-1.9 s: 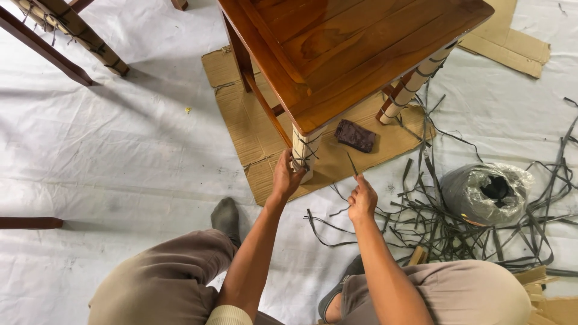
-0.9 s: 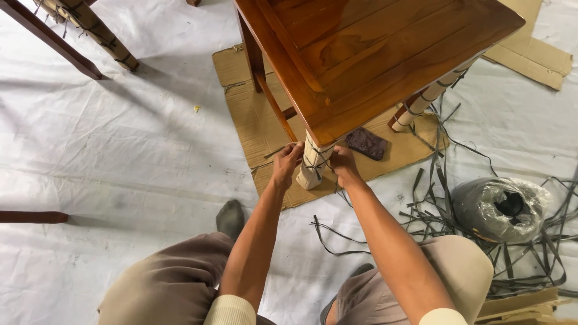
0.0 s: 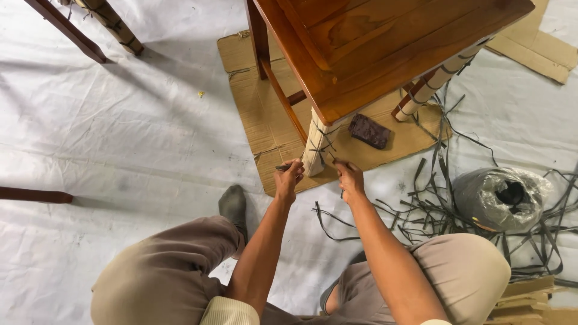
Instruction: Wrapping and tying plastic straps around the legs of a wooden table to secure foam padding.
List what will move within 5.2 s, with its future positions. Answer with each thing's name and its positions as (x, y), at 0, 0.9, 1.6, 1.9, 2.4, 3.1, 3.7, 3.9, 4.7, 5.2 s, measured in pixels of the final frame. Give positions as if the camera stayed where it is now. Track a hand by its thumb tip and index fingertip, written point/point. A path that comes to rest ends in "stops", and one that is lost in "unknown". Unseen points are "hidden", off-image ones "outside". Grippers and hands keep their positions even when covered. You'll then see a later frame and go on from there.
black plastic strap: (314, 152) (314, 176) (316, 183) (315, 183) (318, 179) (314, 180) (310, 178) stops
left hand: (299, 160)/(299, 162) (308, 170)/(308, 171) (315, 176)/(314, 179) (314, 176)/(313, 181) (313, 180)/(314, 182) (306, 180)/(312, 182) (308, 184)/(309, 182) (308, 183)/(307, 183) (308, 172)/(309, 173) (307, 171)/(309, 173)
right hand: (336, 161)/(337, 166) (324, 176)/(321, 182) (315, 185)/(312, 190) (311, 186)/(306, 192) (325, 177)/(327, 180) (312, 172)/(316, 174) (313, 180)/(310, 174) (314, 181)/(310, 173) (313, 179)/(315, 178) (314, 175)/(314, 177)

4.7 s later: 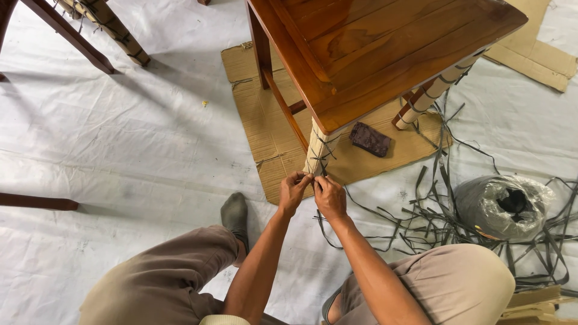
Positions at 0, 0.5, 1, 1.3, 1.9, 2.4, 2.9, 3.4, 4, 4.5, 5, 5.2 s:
black plastic strap: (312, 179) (313, 178) (316, 177) (314, 178) (313, 180) (315, 176) (317, 170) stops
left hand: (310, 175)/(311, 176) (309, 174)/(310, 176) (311, 176)/(313, 176) (312, 184)/(314, 174) (308, 182)/(307, 179) (307, 176)/(303, 176) (301, 174)/(305, 170) (301, 177)/(311, 169) stops
right hand: (314, 182)/(316, 181) (315, 178)/(316, 180) (316, 178)/(319, 178) (314, 179)/(315, 181) (318, 182)/(320, 180) (322, 177)/(327, 179) (329, 175)/(333, 177) (322, 174)/(328, 170) (320, 172)/(326, 173) (321, 175)/(323, 177) (328, 173)/(328, 172) (327, 174)/(329, 173)

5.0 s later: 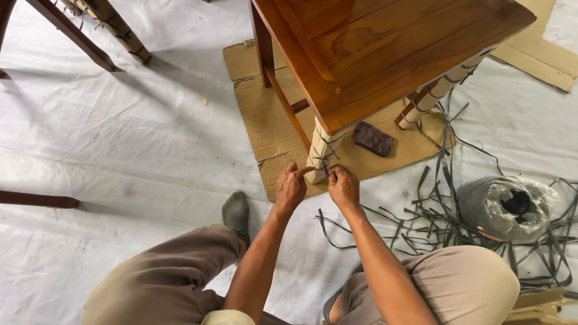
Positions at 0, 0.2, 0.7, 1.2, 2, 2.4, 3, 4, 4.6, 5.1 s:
left hand: (300, 175)/(312, 167) (300, 176)/(313, 167) (302, 179)/(315, 168) (309, 183)/(317, 179) (304, 169)/(310, 170) (316, 171)/(315, 173) stops
right hand: (331, 172)/(332, 171) (330, 173)/(332, 172) (324, 175)/(322, 175) (321, 177)/(318, 173) (319, 178)/(320, 174) stops

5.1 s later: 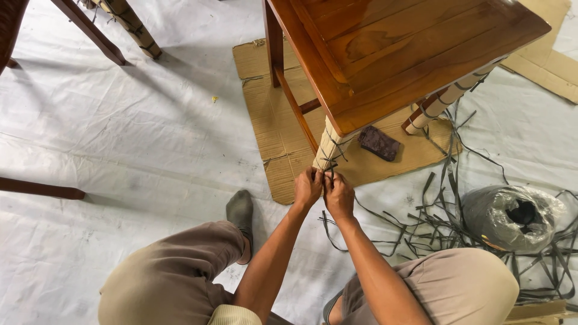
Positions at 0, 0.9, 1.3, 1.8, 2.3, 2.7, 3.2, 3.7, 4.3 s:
right hand: (326, 176)/(328, 174) (324, 173)/(325, 174) (324, 171)/(324, 174) (325, 172)/(321, 175) (329, 178)/(331, 177) (329, 178)/(331, 180) (329, 180)/(331, 180) (324, 183)/(328, 188) (322, 186)/(326, 188)

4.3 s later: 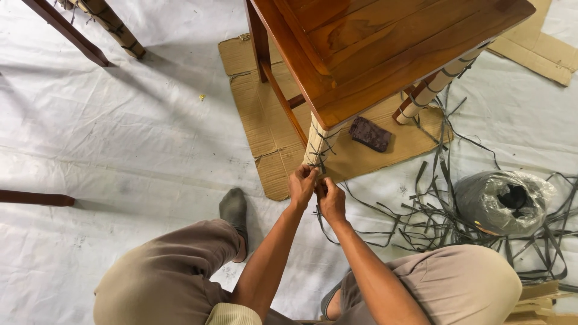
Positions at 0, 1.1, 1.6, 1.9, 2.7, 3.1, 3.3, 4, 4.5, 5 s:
left hand: (316, 168)/(316, 171) (312, 179)/(309, 177) (345, 209)/(341, 206) (356, 218)/(352, 214) (353, 236)/(353, 229) (351, 233)/(353, 228) (350, 229)/(351, 224) (342, 216)/(340, 211) (346, 218)/(345, 213) (346, 217)/(346, 213)
right hand: (315, 183)/(319, 185) (323, 198)/(326, 197) (362, 225)/(371, 212) (362, 227)/(372, 219) (372, 228)/(378, 218) (377, 230)/(382, 223) (375, 224)/(381, 217) (366, 213)/(372, 207) (389, 218)/(397, 213) (392, 213)/(392, 211)

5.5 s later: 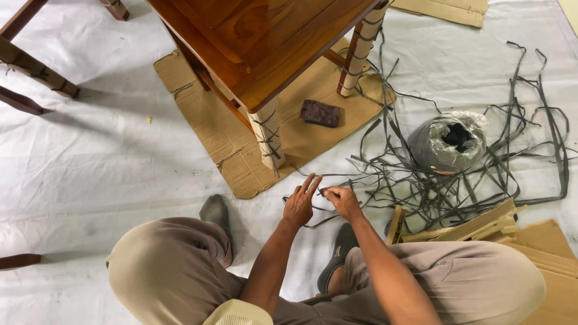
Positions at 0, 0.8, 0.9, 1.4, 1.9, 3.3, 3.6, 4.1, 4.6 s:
black plastic strap: (322, 191) (314, 188) (314, 187) (317, 189) (300, 192) (331, 127) (325, 145) hidden hidden
left hand: (305, 203)/(319, 177) (299, 182)/(300, 190) (297, 181)/(298, 189) (298, 198)/(291, 173) (294, 194)/(294, 196) (220, 142)/(219, 138) (217, 141)/(218, 138) (255, 160)/(254, 156) (268, 149)/(270, 147)
right hand: (325, 192)/(323, 191) (324, 191)/(322, 197) (325, 190)/(323, 196) (323, 189)/(329, 191) (304, 188)/(308, 191) (337, 126)/(344, 126) (326, 144)/(332, 140) (293, 131)/(299, 127) (289, 139)/(289, 134)

